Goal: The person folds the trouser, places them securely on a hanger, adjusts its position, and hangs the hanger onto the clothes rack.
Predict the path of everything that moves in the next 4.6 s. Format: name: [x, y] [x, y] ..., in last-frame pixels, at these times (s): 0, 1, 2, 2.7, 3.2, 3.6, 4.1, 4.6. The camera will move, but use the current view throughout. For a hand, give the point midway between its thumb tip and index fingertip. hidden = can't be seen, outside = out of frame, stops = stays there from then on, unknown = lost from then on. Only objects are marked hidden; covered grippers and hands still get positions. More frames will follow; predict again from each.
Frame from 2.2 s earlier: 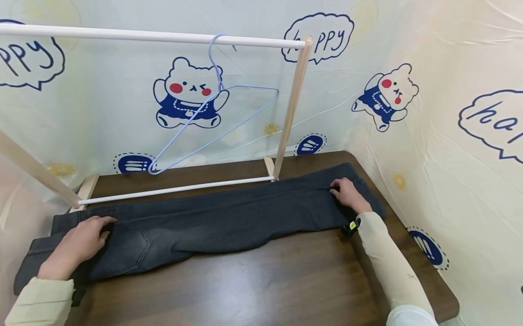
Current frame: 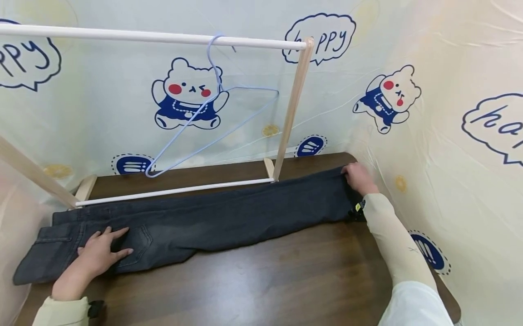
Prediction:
right hand: [338, 174] [338, 165] [354, 170] [334, 168] [276, 184] [278, 181] [278, 175] [277, 182]

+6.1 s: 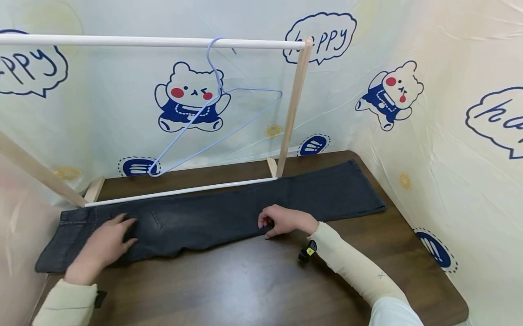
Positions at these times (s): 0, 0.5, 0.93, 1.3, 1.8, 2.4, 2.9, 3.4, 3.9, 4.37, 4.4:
right hand: [256, 233] [282, 223] [326, 211] [357, 205] [366, 212] [361, 205] [359, 175] [358, 174] [327, 187] [326, 192] [326, 192]

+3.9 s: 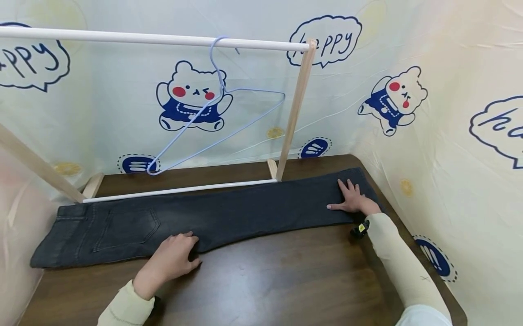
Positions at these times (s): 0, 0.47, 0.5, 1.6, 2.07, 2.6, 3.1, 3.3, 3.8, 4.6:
left hand: [193, 253] [215, 244] [215, 244] [200, 234] [177, 240] [165, 246] [160, 243] [161, 245] [171, 255] [134, 239]

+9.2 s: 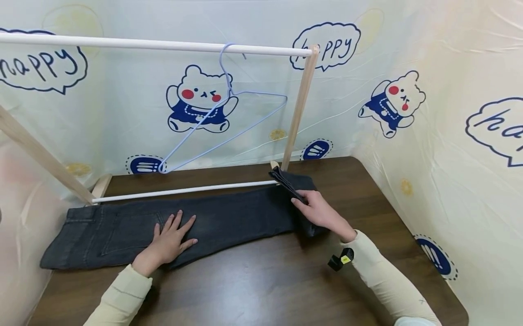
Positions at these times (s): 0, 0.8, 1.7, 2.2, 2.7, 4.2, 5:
dark gray denim trousers: [218, 224] [217, 223] [203, 225] [201, 225] [199, 224] [217, 223] [207, 220]
left hand: [188, 230] [199, 228] [234, 194] [242, 201] [237, 192] [212, 192] [190, 191]
right hand: [287, 203] [267, 200] [241, 204] [270, 223] [286, 215] [289, 207] [281, 212]

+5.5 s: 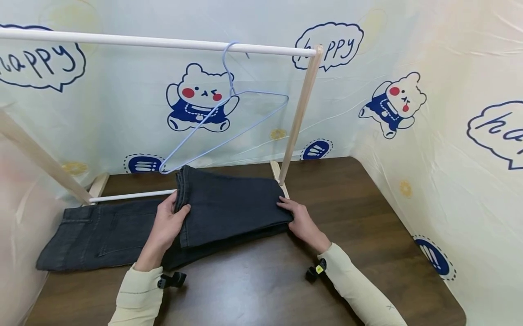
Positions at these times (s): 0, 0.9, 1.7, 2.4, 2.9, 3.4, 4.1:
dark gray denim trousers: [200, 222] [192, 223] [187, 222] stops
left hand: [180, 194] [171, 191] [163, 192] [168, 195] [172, 200] [164, 202] [149, 201]
right hand: [279, 212] [272, 208] [265, 211] stops

